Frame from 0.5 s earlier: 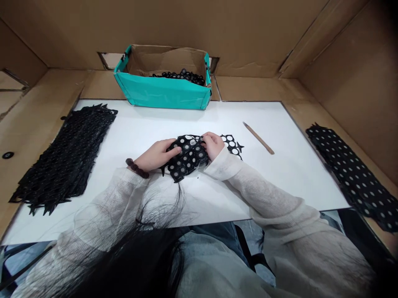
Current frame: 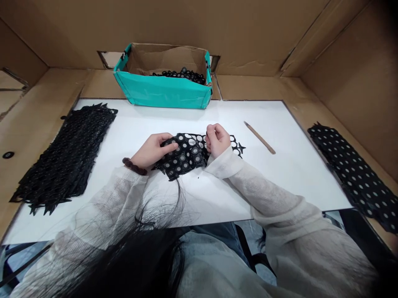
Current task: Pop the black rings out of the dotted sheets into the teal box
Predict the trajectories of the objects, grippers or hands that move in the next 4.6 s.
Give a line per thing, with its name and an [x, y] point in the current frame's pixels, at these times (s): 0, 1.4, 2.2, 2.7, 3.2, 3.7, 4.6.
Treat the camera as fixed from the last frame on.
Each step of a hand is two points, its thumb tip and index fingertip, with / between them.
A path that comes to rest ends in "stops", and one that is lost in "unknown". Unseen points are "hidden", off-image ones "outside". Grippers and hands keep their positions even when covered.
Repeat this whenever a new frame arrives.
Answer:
left hand: [180, 145]/[178, 147] [182, 151]/[183, 149] [176, 142]/[177, 139] [177, 151]/[177, 136] [178, 151]/[181, 134] [179, 151]/[182, 136] [164, 150]/[167, 138]
right hand: [209, 124]/[209, 133] [188, 143]/[185, 146] [205, 124]/[203, 133] [188, 141]/[186, 143] [182, 146]/[182, 150] [180, 145]/[183, 152] [200, 124]/[196, 129]

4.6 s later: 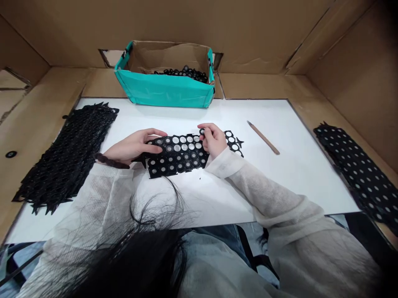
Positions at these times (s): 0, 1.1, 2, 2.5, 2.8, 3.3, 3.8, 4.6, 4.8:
bunch of small black rings: [203, 132] [195, 141] [193, 153] [204, 142] [200, 146] [198, 146] [199, 147] [185, 151] [185, 152]
left hand: [165, 150]/[168, 137] [171, 138]/[171, 131] [185, 155]/[185, 150] [182, 155]/[184, 152] [181, 157]/[183, 154] [184, 157]/[186, 153] [181, 154]/[183, 150] stops
right hand: [202, 123]/[197, 128] [194, 144]/[192, 139] [185, 153]/[185, 153] [201, 147]/[199, 133] [200, 149]/[193, 140] [192, 147]/[190, 143] [193, 146]/[189, 143] [188, 152]/[183, 148] [189, 151]/[181, 147]

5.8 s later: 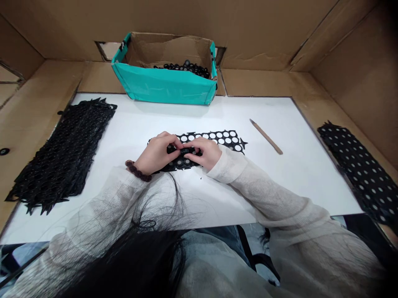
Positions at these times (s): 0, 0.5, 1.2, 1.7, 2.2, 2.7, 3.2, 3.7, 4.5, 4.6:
black perforated rubber sheet: [195, 149] [195, 149] [195, 149] [195, 149] [195, 149] [204, 159] stops
bunch of small black rings: [188, 151] [189, 152] [194, 142] [206, 62] hidden hidden hidden hidden hidden hidden
left hand: [180, 150]/[181, 149] [182, 153]/[183, 150] [162, 130]/[167, 130] [158, 129]/[161, 131] [159, 133]/[156, 139] [173, 144]/[172, 145] [172, 161]/[169, 149] [173, 159]/[181, 150] stops
right hand: [185, 156]/[181, 148] [184, 155]/[182, 147] [189, 146]/[189, 139] [199, 68]/[200, 63] [204, 110]/[204, 108] [216, 151]/[221, 147] [185, 153]/[182, 145] [183, 155]/[180, 147] [186, 152]/[181, 149] [187, 152]/[180, 149]

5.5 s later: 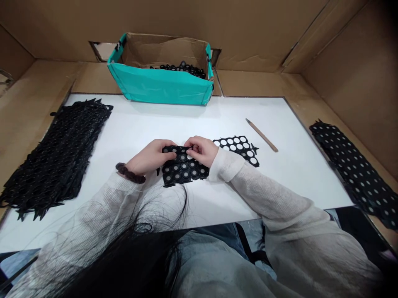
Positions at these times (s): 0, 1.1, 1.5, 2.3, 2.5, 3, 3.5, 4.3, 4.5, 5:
left hand: [176, 155]/[180, 154] [182, 142]/[181, 147] [184, 144]/[184, 146] [179, 144]/[179, 142] [178, 143]/[177, 141] [178, 145]/[177, 144] stops
right hand: [189, 152]/[185, 150] [188, 147]/[189, 143] [187, 148]/[190, 149] [190, 145]/[193, 140] [192, 142]/[195, 137] [193, 142]/[200, 137] [195, 140]/[202, 135] [195, 140]/[197, 137] [193, 142]/[189, 139] [190, 138]/[193, 140]

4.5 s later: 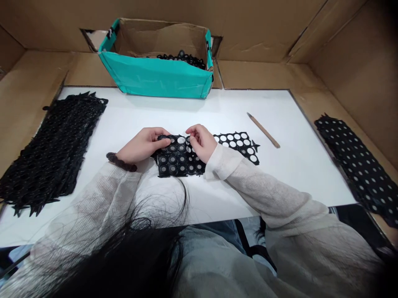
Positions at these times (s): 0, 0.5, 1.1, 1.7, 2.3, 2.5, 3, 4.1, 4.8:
handful of small black rings: hidden hidden hidden [197, 130] hidden hidden hidden [193, 145] [191, 145]
left hand: [174, 141]/[174, 141] [175, 143]/[174, 143] [176, 142]/[175, 144] [174, 144]/[173, 145] [171, 155]/[169, 155] [172, 155]/[172, 156] [172, 156]/[173, 155] [172, 154]/[174, 152] [171, 154]/[173, 152]
right hand: [191, 137]/[188, 134] [188, 133]/[191, 135] [190, 131]/[193, 133] [196, 126]/[194, 131] [191, 137]/[191, 138] [188, 149]/[185, 151] [181, 153]/[187, 151] [195, 147]/[193, 143] [192, 144]/[186, 142]

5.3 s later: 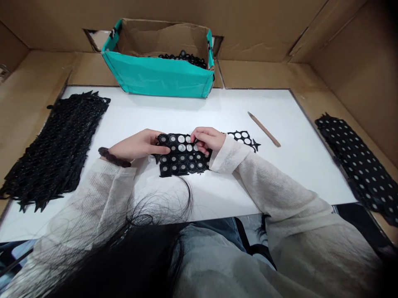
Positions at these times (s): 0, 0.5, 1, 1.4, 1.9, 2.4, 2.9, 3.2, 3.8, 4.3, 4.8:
handful of small black rings: [196, 142] hidden hidden hidden hidden [201, 134] hidden hidden hidden hidden [212, 134]
left hand: [172, 151]/[174, 150] [168, 156]/[173, 153] [171, 157]/[175, 156] [172, 157]/[176, 157] [173, 157]/[181, 155] [170, 156]/[173, 154] [175, 145]/[178, 139] [177, 148]/[177, 146] [178, 157]/[176, 156] [178, 150]/[176, 151] [171, 153]/[174, 150]
right hand: [194, 136]/[192, 140] [188, 139]/[191, 151] [173, 155]/[180, 155] [180, 152]/[184, 158] [179, 155]/[181, 158] [197, 135]/[200, 139] [189, 137]/[185, 139] [185, 142]/[183, 146] [175, 151]/[187, 153] [189, 138]/[188, 143] [201, 126]/[198, 137]

